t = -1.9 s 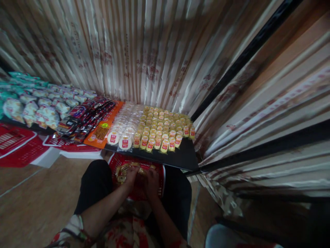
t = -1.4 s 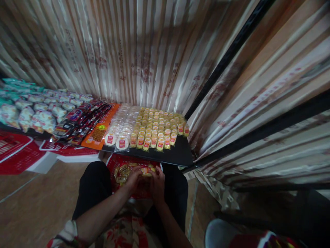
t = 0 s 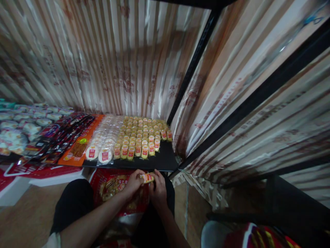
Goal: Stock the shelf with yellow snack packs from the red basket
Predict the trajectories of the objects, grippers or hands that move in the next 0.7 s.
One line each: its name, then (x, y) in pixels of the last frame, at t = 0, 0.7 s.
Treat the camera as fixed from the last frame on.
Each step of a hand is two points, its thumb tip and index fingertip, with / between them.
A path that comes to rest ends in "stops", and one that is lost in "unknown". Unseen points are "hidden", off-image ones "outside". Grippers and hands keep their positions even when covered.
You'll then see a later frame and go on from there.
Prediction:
left hand: (144, 181)/(145, 177) (148, 173)/(151, 172)

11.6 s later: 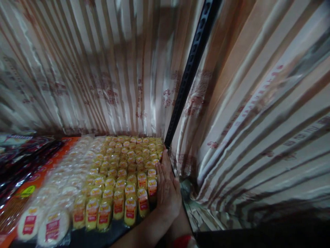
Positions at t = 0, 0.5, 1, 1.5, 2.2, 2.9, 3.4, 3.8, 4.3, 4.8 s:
left hand: (172, 179)/(165, 162) (173, 181)/(166, 163) (147, 151)/(146, 142) (137, 143)/(136, 139) (143, 143)/(139, 140) (151, 145)/(147, 140) (152, 151)/(147, 142) (157, 196)/(159, 170) (146, 246)/(151, 221) outside/(144, 247)

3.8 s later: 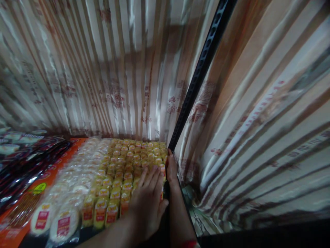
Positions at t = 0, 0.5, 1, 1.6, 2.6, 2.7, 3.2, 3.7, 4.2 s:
left hand: (163, 200)/(166, 174) outside/(157, 224) outside outside/(144, 246) outside/(139, 247) outside/(138, 245) outside/(139, 234) outside/(141, 229) outside/(139, 234)
right hand: (172, 155)/(169, 149) (172, 170)/(173, 162) (163, 205)/(168, 189) (159, 203)/(163, 189) (143, 226)/(151, 211) (143, 225)/(150, 210) (148, 217)/(151, 206) (149, 212)/(151, 210) (157, 207)/(160, 191)

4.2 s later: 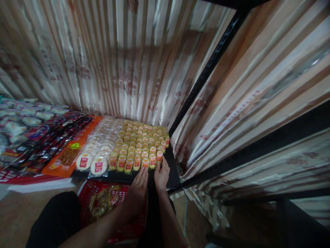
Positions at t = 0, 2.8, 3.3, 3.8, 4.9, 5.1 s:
yellow snack pack: hidden hidden (120, 206) (121, 206) (134, 208) (140, 206)

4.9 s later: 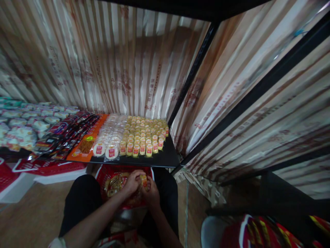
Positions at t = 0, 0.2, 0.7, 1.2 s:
yellow snack pack: (144, 182) (149, 180) (158, 172) (162, 163)
left hand: (139, 182)/(145, 177) (142, 179)/(149, 174) (152, 171)/(155, 165) (156, 164)/(158, 159)
right hand: (144, 184)/(146, 178) (147, 183)/(149, 176) (155, 174)/(158, 169) (160, 164)/(163, 160)

